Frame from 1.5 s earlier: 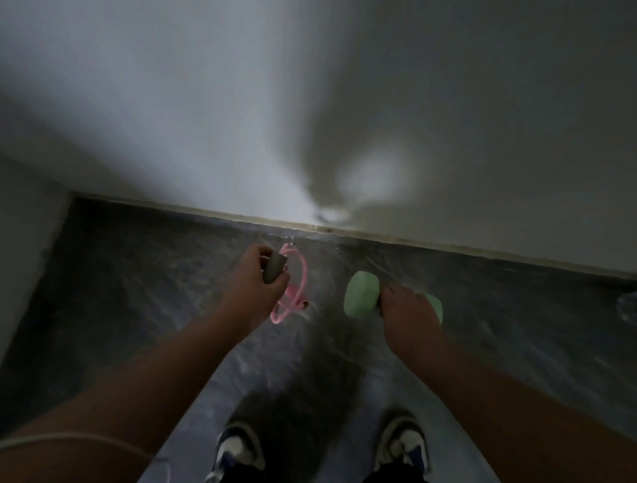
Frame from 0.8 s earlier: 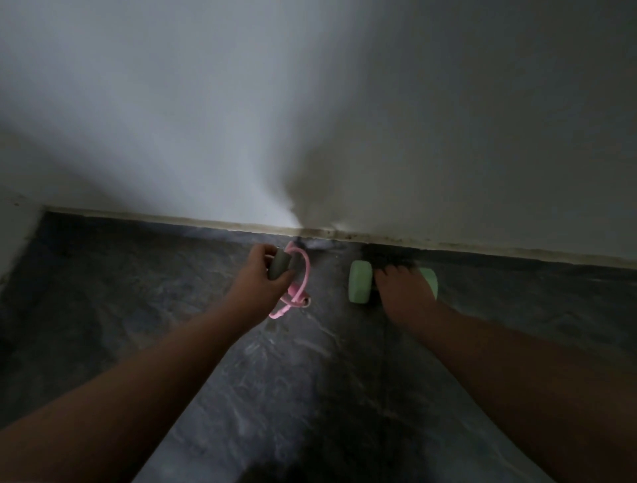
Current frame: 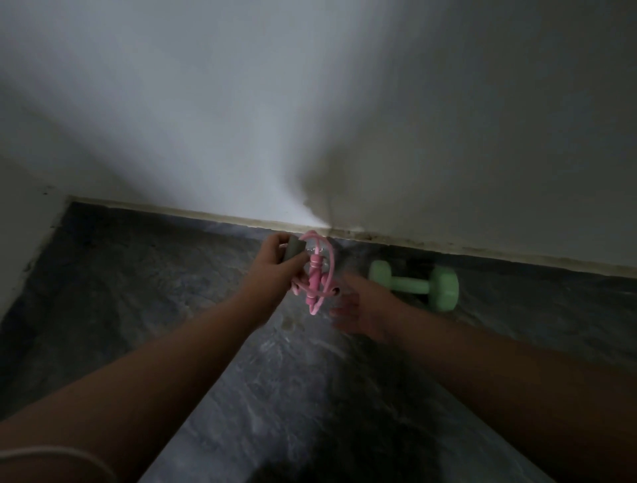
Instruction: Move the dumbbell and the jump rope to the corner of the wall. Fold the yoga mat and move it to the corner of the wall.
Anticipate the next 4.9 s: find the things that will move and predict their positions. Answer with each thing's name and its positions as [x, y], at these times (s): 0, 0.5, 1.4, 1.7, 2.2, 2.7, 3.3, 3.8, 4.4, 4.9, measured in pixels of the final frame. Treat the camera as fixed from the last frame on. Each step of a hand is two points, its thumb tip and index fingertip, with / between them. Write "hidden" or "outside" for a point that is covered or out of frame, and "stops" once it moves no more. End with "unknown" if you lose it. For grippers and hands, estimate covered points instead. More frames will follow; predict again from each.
pink jump rope: [313, 271] [293, 270] [295, 271] [295, 276] [300, 270] [249, 265] [249, 265] [249, 265] hidden hidden
left hand: [304, 257]/[303, 247] [272, 269]/[277, 262] [278, 288]/[283, 265] [286, 305]/[289, 277] [282, 293]/[287, 256] [257, 328]/[257, 278] unknown
right hand: [335, 274]/[330, 294] [312, 293]/[305, 278] [316, 278]/[320, 275] [314, 283]/[318, 266] [320, 279]/[329, 267] [317, 312]/[327, 271] unknown

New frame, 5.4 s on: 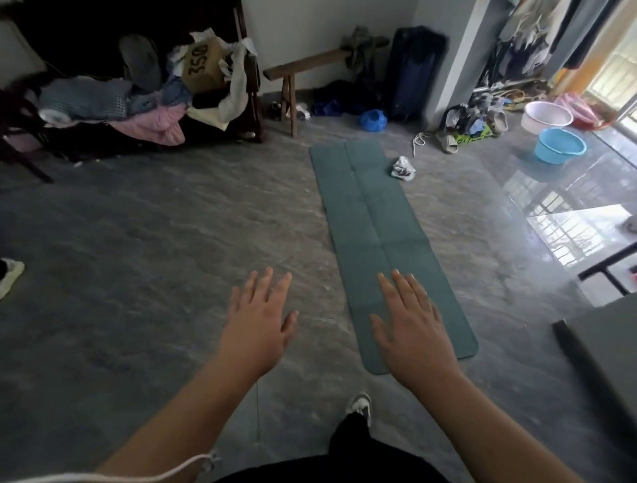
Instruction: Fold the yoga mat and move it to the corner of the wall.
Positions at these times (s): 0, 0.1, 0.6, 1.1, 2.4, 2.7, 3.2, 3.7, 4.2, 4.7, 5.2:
green yoga mat: [376, 231] [376, 231] [376, 231] [376, 231] [376, 231] [376, 231] [376, 231] [375, 226] [389, 227] [394, 235] [398, 241]
left hand: [295, 307]/[285, 268] [295, 277]/[286, 242] [284, 150]/[277, 130] [288, 104]/[291, 91] [343, 211]/[355, 212] [339, 226]/[352, 226] [342, 224]/[354, 225] [347, 212]/[359, 216] [375, 198]/[384, 200] [390, 201]/[399, 197] [380, 217]/[390, 217]
right hand: [373, 315]/[382, 275] [371, 284]/[380, 249] [342, 155]/[348, 141] [329, 119]/[342, 108] [347, 228]/[360, 226] [338, 245]/[350, 242] [335, 246]/[345, 244] [356, 229]/[360, 229] [374, 216]/[379, 206] [384, 223]/[395, 213] [380, 231]/[391, 227]

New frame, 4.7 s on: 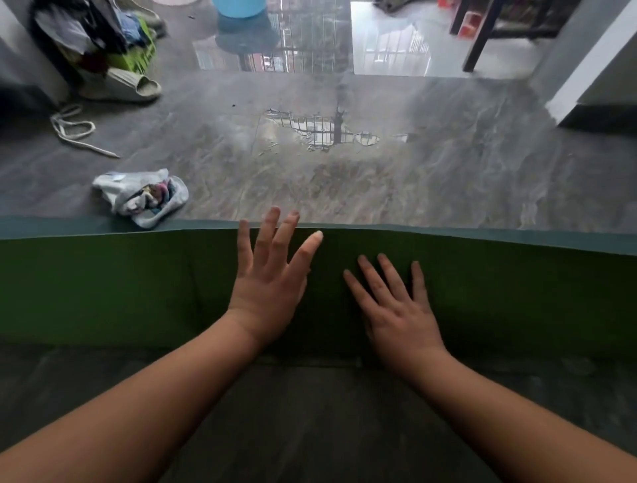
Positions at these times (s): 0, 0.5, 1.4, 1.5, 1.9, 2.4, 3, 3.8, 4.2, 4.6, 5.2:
green yoga mat: [323, 289] [317, 276] [316, 281] [314, 280] [318, 288] [316, 338] [318, 339] [289, 300] [289, 300] [289, 300] [502, 340]
left hand: [297, 270]/[311, 232] [308, 320]/[316, 286] [307, 346]/[317, 305] [295, 344]/[315, 303] [269, 336]/[306, 300] [264, 396]/[308, 361] [297, 408]/[311, 365] [474, 359]/[493, 311] [600, 388]/[615, 342] [597, 396]/[620, 367] [593, 392]/[591, 359]
right hand: [367, 324]/[352, 272] [363, 340]/[355, 299] [385, 345]/[355, 305] [387, 340]/[354, 301] [397, 343]/[358, 301] [404, 404]/[365, 363] [390, 417]/[379, 366] [551, 385]/[537, 331] outside outside outside

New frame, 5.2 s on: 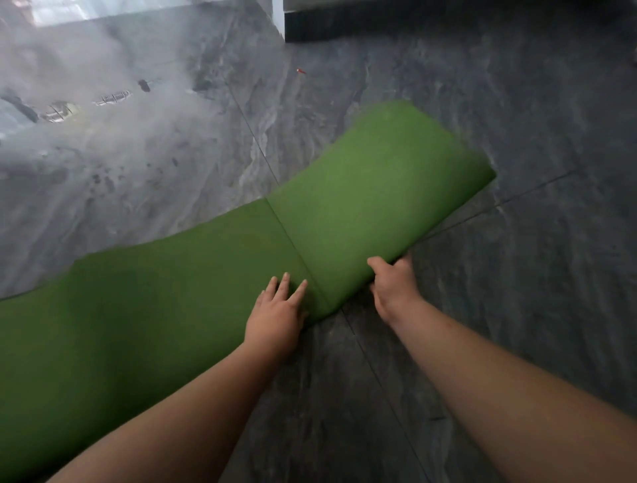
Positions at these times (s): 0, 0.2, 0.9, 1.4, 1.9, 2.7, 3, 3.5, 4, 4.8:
green yoga mat: [189, 304] [162, 310] [16, 391] [3, 394] [10, 389] outside outside [1, 335] outside outside
left hand: [306, 306]/[305, 275] [272, 318]/[269, 275] [117, 413]/[133, 357] [126, 389]/[110, 358] [105, 414]/[98, 374] [34, 388]/outside [15, 339]/outside [19, 326]/outside outside outside
right hand: [364, 261]/[376, 242] [350, 266]/[359, 247] [276, 345]/[241, 298] [202, 400]/[166, 347] [168, 404]/[147, 357] [147, 330]/[114, 285] [117, 283]/[93, 231] [53, 303]/[52, 233] outside outside

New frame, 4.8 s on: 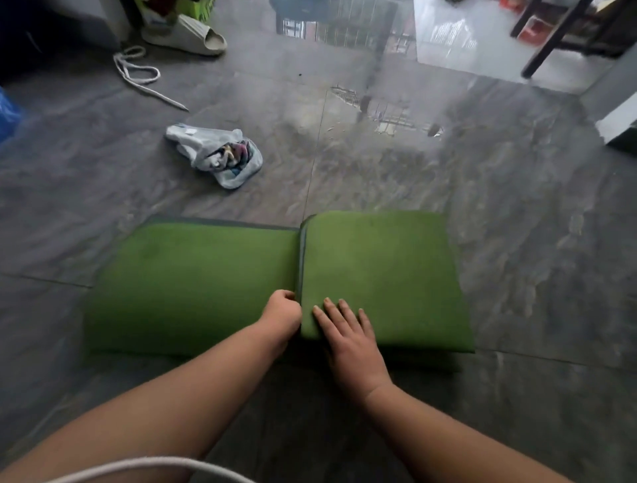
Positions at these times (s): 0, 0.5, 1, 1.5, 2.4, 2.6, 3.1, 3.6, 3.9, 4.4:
green yoga mat: [299, 284] [293, 284] [296, 288] [299, 287] [298, 294] [297, 294] [302, 285] [384, 192] [448, 195] [435, 224]
left hand: [297, 311]/[301, 299] [319, 297]/[309, 263] [354, 295]/[350, 266] [346, 303]/[340, 277] [251, 350]/[250, 305] [254, 356]/[256, 316] [241, 349]/[253, 297] [318, 238]/[328, 195] [449, 245]/[434, 189] [446, 263]/[440, 237]
right hand: [324, 353]/[314, 309] [369, 322]/[358, 297] [414, 294]/[418, 267] [432, 300]/[442, 274] [300, 372]/[303, 316] [318, 363]/[305, 314] [325, 347]/[321, 297] [405, 239]/[426, 185] [488, 218]/[513, 170] [497, 284]/[529, 214]

